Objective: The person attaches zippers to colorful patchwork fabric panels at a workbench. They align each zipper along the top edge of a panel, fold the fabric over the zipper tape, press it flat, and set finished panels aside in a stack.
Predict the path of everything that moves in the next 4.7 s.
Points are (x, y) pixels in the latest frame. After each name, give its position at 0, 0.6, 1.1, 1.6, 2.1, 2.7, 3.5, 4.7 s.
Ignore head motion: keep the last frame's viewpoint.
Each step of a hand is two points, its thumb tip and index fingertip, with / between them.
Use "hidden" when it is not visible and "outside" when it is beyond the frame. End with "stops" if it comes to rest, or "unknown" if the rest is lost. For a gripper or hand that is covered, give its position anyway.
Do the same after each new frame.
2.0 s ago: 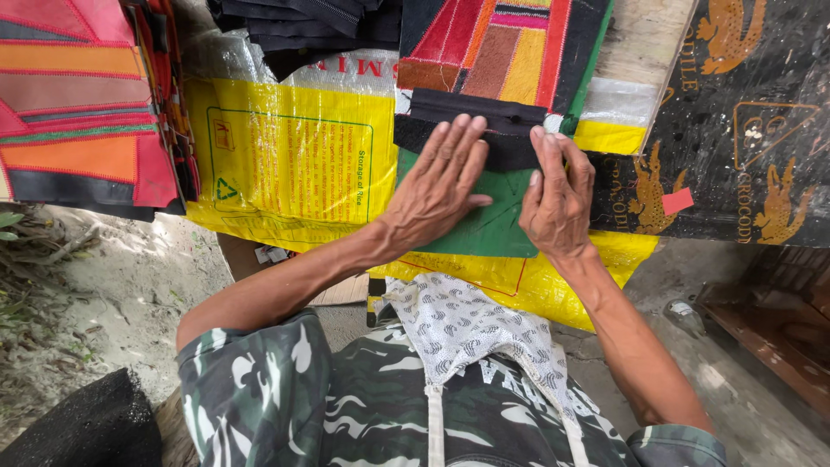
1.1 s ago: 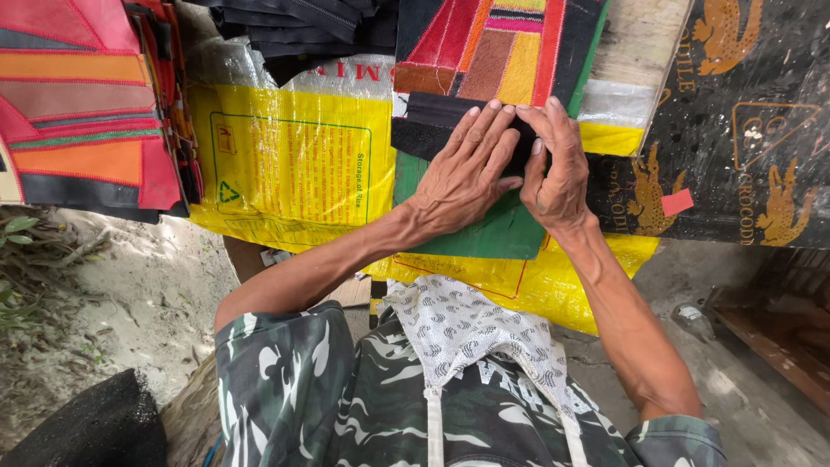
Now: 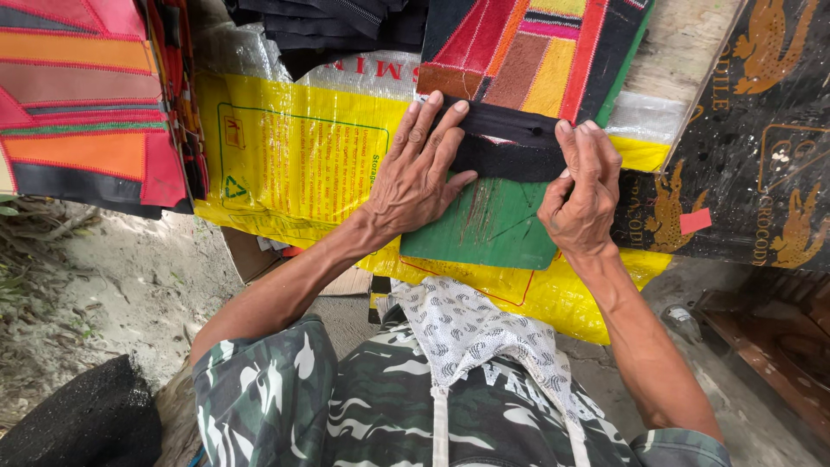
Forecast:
patchwork panel with pink, brown and yellow patches and attached zipper: (525, 71) (522, 67) (515, 68) (522, 61) (516, 61) (524, 52) (531, 37) (90, 75)
left hand: (472, 175)/(456, 131) (520, 206)/(519, 166) (491, 199)/(477, 159) (460, 193)/(441, 150) (540, 188)/(536, 139) (476, 175)/(454, 129) (442, 57)/outside (264, 130)/(266, 104)
right hand: (575, 169)/(581, 126) (572, 180)/(579, 145) (572, 177)/(578, 140) (582, 170)/(609, 127) (556, 175)/(565, 129) (569, 170)/(557, 125) (580, 184)/(583, 134) (707, 63)/(719, 47)

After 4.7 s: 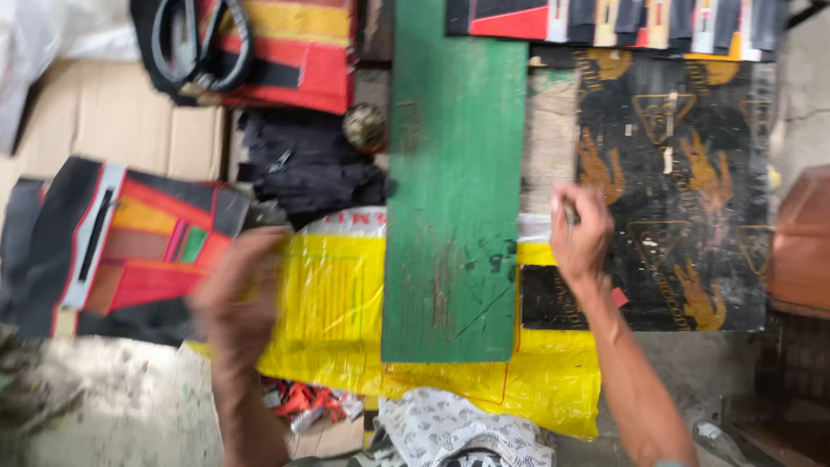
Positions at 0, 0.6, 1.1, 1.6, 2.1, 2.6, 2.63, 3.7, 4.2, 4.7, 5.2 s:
red and black patchwork panel with white slot trim: (512, 16) outside outside (501, 54) (505, 40) (506, 24) (506, 23) (568, 185) stops
black zipper: (582, 18) outside outside (668, 138) (546, 197) (553, 199) (557, 200) (460, 235) (460, 235) (452, 259) (458, 255)
patchwork panel with cream slot trim: (606, 23) (606, 23) outside (600, 56) (605, 51) (568, 69) (568, 69) hidden hidden hidden hidden
left hand: (269, 265)/(272, 247) (503, 18)/outside (511, 10)/outside (493, 127)/(500, 103) (532, 106)/(515, 86) (519, 62)/(514, 67) (524, 63)/(518, 66) (437, 246)/(414, 218) (471, 274)/(468, 252) (458, 262)/(460, 253) (464, 254)/(463, 245)
right hand: (557, 196)/(558, 187) outside outside (708, 142)/(727, 81) (563, 191)/(553, 141) (570, 191)/(568, 142) (578, 195)/(579, 142) (490, 264)/(498, 236) (476, 276)/(486, 235) (484, 271)/(487, 225) (496, 256)/(497, 237)

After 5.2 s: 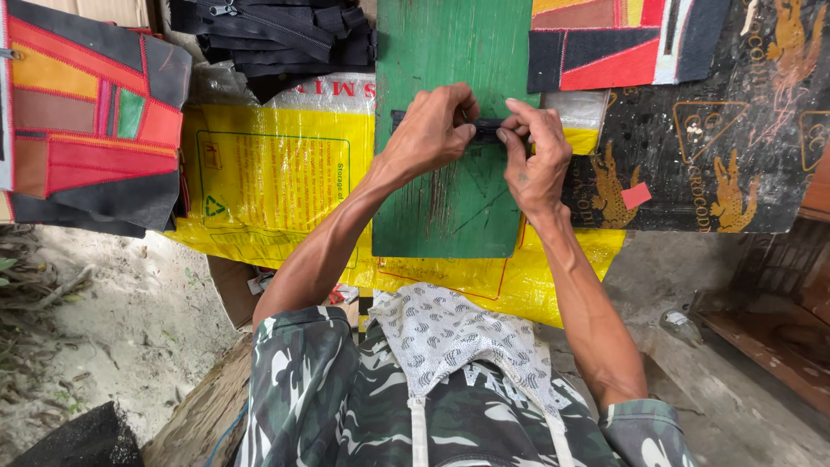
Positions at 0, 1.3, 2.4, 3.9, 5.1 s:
red and black patchwork panel with white slot trim: (620, 29) (620, 29) (620, 29) (544, 138) (449, 226)
black zipper: (460, 127) (436, 125) (450, 126) (442, 109) (442, 109)
left hand: (468, 127)/(467, 116) (407, 114)/(398, 104) (402, 119)/(398, 106) (428, 173)/(432, 144) (412, 219)/(411, 214)
right hand: (505, 131)/(510, 104) (477, 131)/(488, 99) (599, 117)/(613, 93) (656, 158)/(643, 117) (504, 210)/(506, 197)

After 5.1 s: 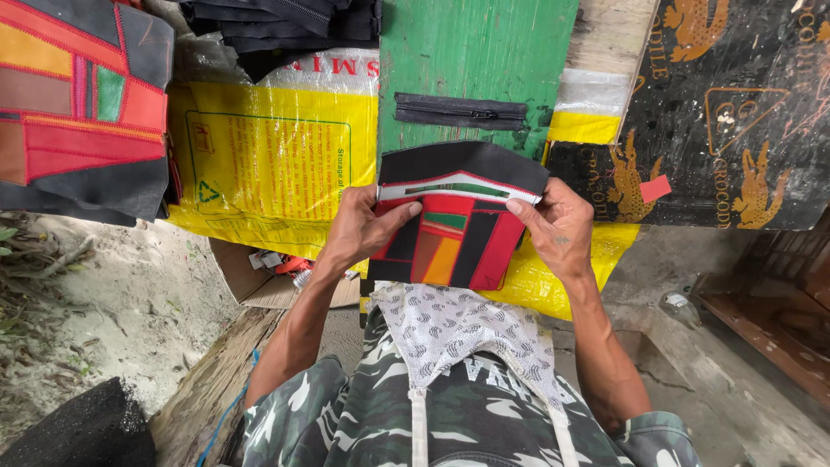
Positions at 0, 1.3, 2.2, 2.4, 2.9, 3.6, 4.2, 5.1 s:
red and black patchwork panel with white slot trim: (454, 218) (460, 157) (460, 155) (461, 154) (461, 154) (462, 155) (475, 159) (478, 151)
black zipper: (460, 113) (460, 113) (460, 113) (460, 113) (462, 96) (464, 95) (464, 76) (484, 78)
left hand: (415, 208)/(415, 202) (426, 141)/(422, 133) (426, 139)/(423, 129) (427, 140)/(423, 131) (417, 123)/(405, 151) (419, 122)/(405, 149) (445, 135)/(447, 117) (402, 109)/(411, 90)
right hand: (513, 202)/(515, 187) (532, 113)/(553, 107) (530, 111)/(550, 105) (529, 108)/(555, 86) (513, 118)/(521, 111) (511, 119)/(517, 113) (528, 121)/(530, 110) (516, 117)/(523, 109)

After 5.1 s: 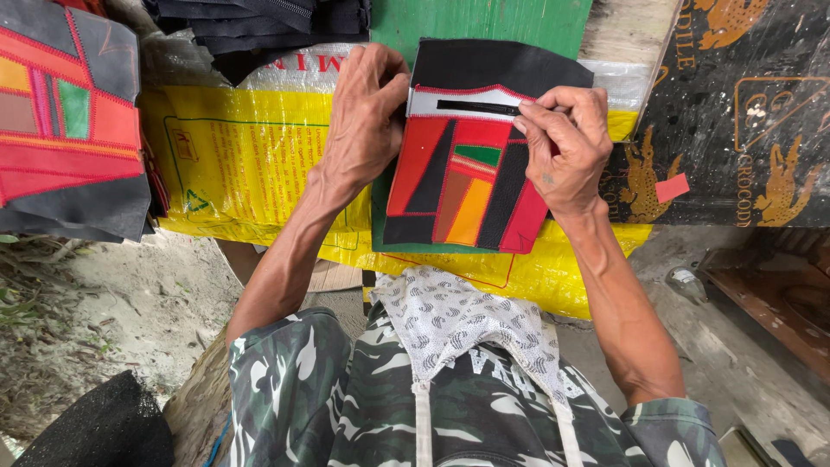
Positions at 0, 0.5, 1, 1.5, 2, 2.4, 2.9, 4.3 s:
black zipper: (475, 106) (477, 106) (473, 106) (468, 104) (463, 102) (455, 100) (446, 96) (478, 103)
left hand: (395, 108)/(404, 88) (411, 107)/(418, 88) (400, 104)/(404, 86) (405, 90)/(398, 51) (401, 93)/(398, 44) (400, 91)/(392, 33) (399, 86)/(394, 27) (405, 94)/(404, 76)
right hand: (518, 116)/(525, 108) (517, 113)/(524, 108) (522, 116)/(507, 98) (490, 110)/(497, 95) (479, 117)/(478, 99) (477, 116)/(459, 96) (450, 108)/(446, 86) (543, 95)/(552, 66)

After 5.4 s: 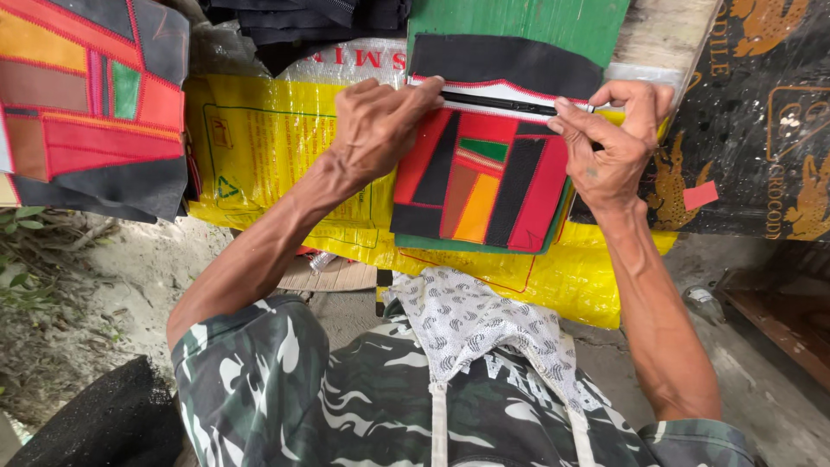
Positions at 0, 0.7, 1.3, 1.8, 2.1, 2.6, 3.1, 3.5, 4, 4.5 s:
red and black patchwork panel with white slot trim: (490, 145) (492, 149) (582, 134) (523, 40) (518, 49) (518, 48) (517, 48) (512, 55) (517, 51) (519, 47)
black zipper: (498, 102) (501, 103) (582, 129) (501, 91) (496, 90) (504, 95) stops
left hand: (422, 107)/(439, 82) (438, 87)/(446, 15) (398, 151)/(409, 150) (494, 185)/(493, 139) (526, 173)/(528, 110) (471, 147)/(454, 80) (500, 177)/(495, 119) (527, 199)/(527, 135) (476, 177)/(454, 125) (472, 172)/(454, 128)
right hand: (554, 115)/(558, 105) (580, 105)/(609, 69) (736, 170)/(745, 176) (561, 151)/(554, 135) (546, 138)/(546, 103) (568, 138)/(587, 97) (565, 153)/(571, 119) (557, 153)/(558, 121) (564, 157)/(580, 122) (572, 155)/(588, 120)

